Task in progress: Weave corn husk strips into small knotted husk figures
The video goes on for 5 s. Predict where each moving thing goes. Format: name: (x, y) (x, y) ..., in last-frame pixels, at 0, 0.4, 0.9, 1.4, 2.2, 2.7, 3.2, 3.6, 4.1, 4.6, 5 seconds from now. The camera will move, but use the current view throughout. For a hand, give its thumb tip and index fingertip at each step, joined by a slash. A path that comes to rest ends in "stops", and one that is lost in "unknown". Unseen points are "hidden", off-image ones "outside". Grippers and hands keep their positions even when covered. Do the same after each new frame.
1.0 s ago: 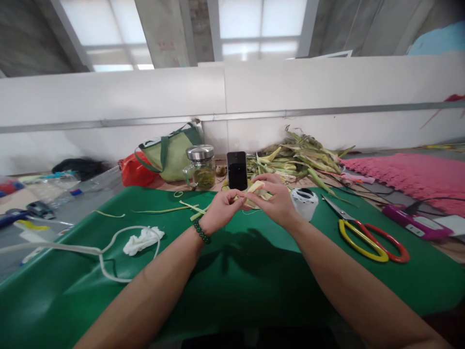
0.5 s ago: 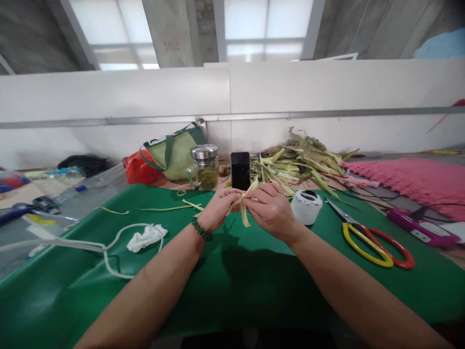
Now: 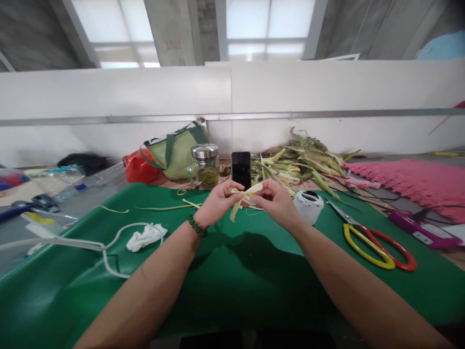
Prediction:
knotted corn husk strips: (243, 196) (244, 195) (240, 193) (248, 194) (246, 194) (247, 196) (247, 194) (247, 195) (250, 198) (250, 201) (252, 205)
left hand: (249, 196)/(244, 191) (248, 193)/(237, 193) (245, 189)/(236, 189) (254, 197)/(246, 198) (249, 198)/(244, 193) (244, 204)/(249, 196) (243, 202)/(251, 185) (242, 206)/(254, 182) (245, 208)/(255, 192) (247, 214)/(253, 218) (252, 218)/(253, 224)
right hand: (248, 197)/(259, 196) (246, 198)/(261, 198) (250, 200)/(243, 200) (255, 193)/(250, 190) (254, 196)/(243, 197) (256, 198)/(253, 202) (252, 199)/(250, 198) (251, 202)/(248, 201) (255, 198)/(258, 207) stops

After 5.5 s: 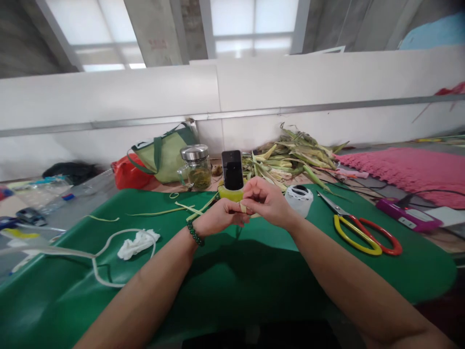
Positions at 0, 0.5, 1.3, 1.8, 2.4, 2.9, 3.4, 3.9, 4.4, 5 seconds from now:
knotted corn husk strips: (243, 207) (239, 202) (235, 197) (232, 194) (230, 196) (228, 197) (223, 197) (237, 208) (236, 208) (232, 208)
left hand: (253, 221)/(251, 221) (252, 210)/(247, 216) (245, 193)/(245, 200) (240, 191)/(235, 191) (237, 189)/(234, 188) (235, 203)/(236, 199) (236, 197)/(230, 200) (243, 211)/(240, 216) (241, 213)/(237, 217) (246, 211)/(239, 219)
right hand: (242, 203)/(245, 196) (241, 204)/(247, 206) (241, 189)/(248, 192) (233, 206)/(245, 216) (235, 207)/(242, 208) (244, 200)/(251, 211) (236, 207)/(250, 218) (227, 212)/(231, 204) (234, 206)/(238, 208) (229, 211)/(235, 221)

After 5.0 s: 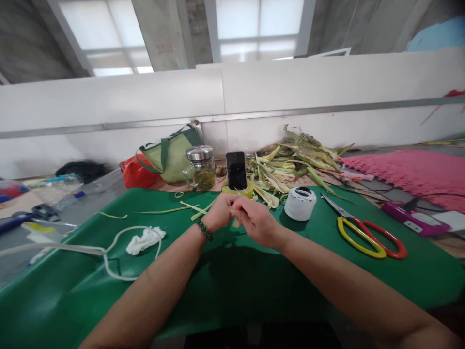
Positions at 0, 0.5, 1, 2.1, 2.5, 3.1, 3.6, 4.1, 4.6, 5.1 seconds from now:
knotted corn husk strips: (235, 207) (233, 195) (232, 196) (249, 211) (238, 197) (230, 194) (237, 206) (236, 206) (240, 196) (237, 195)
left hand: (249, 211)/(243, 218) (243, 192)/(239, 195) (242, 191)/(238, 199) (263, 212)/(253, 224) (248, 197)/(243, 202) (240, 194)/(235, 199) (246, 210)/(238, 215) (247, 212)/(250, 211) (243, 194)/(246, 194) (246, 193)/(242, 199)
right hand: (233, 210)/(238, 220) (238, 198)/(243, 208) (241, 200)/(250, 211) (247, 192)/(262, 206) (241, 200)/(251, 211) (237, 202)/(242, 204) (236, 206)/(239, 211) (237, 214)/(234, 218) (255, 180)/(252, 180) (244, 198)/(247, 206)

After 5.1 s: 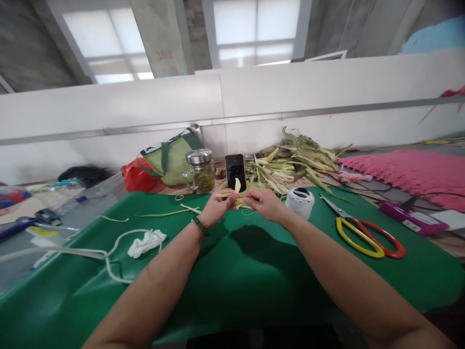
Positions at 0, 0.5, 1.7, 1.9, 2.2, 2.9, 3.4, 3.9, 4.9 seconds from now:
knotted corn husk strips: (236, 197) (233, 204) (228, 194) (227, 194) (233, 198) (232, 200) (235, 201) (236, 201) (233, 197)
left hand: (245, 195)/(241, 201) (244, 207)/(240, 214) (240, 191)/(234, 196) (238, 194)/(235, 197) (244, 198)/(239, 203) (234, 199)/(239, 187) (232, 196)/(241, 189) (231, 202)/(241, 193) (237, 194)/(241, 194)
right hand: (243, 200)/(246, 208) (234, 204)/(233, 209) (237, 201)/(244, 210) (241, 198)/(247, 208) (244, 195)/(250, 204) (229, 204)/(236, 217) (233, 204)/(240, 213) stops

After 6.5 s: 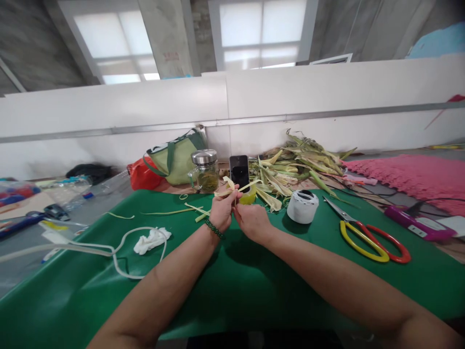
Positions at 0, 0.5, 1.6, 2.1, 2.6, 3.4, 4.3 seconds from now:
knotted corn husk strips: (234, 192) (233, 191) (237, 192) (234, 193) (247, 203) (247, 198) (241, 205)
left hand: (240, 189)/(239, 186) (239, 186)/(234, 185) (243, 189)/(241, 188) (242, 188)/(240, 190) (256, 206)/(253, 210) (248, 202)/(251, 202) unknown
right hand: (234, 208)/(237, 214) (233, 209)/(240, 216) (235, 200)/(240, 213) (234, 207)/(238, 219) (253, 187)/(251, 194) (258, 187)/(255, 180) (239, 210)/(241, 218)

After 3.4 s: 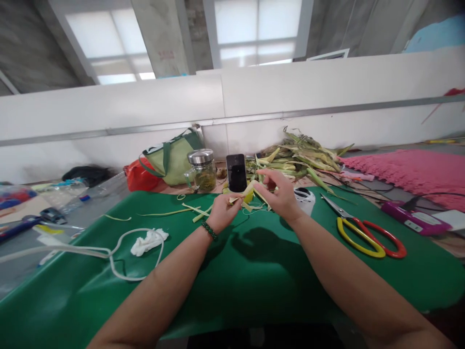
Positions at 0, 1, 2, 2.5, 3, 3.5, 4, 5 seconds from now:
knotted corn husk strips: (243, 197) (238, 204) (241, 194) (241, 195) (246, 200) (246, 201) (245, 201) (247, 206)
right hand: (254, 186)/(252, 179) (236, 210)/(238, 217) (248, 187)/(247, 187) (244, 199)/(244, 201) (244, 199)/(250, 205) (243, 202)/(251, 208) (244, 199)/(252, 207) (244, 208)/(252, 214)

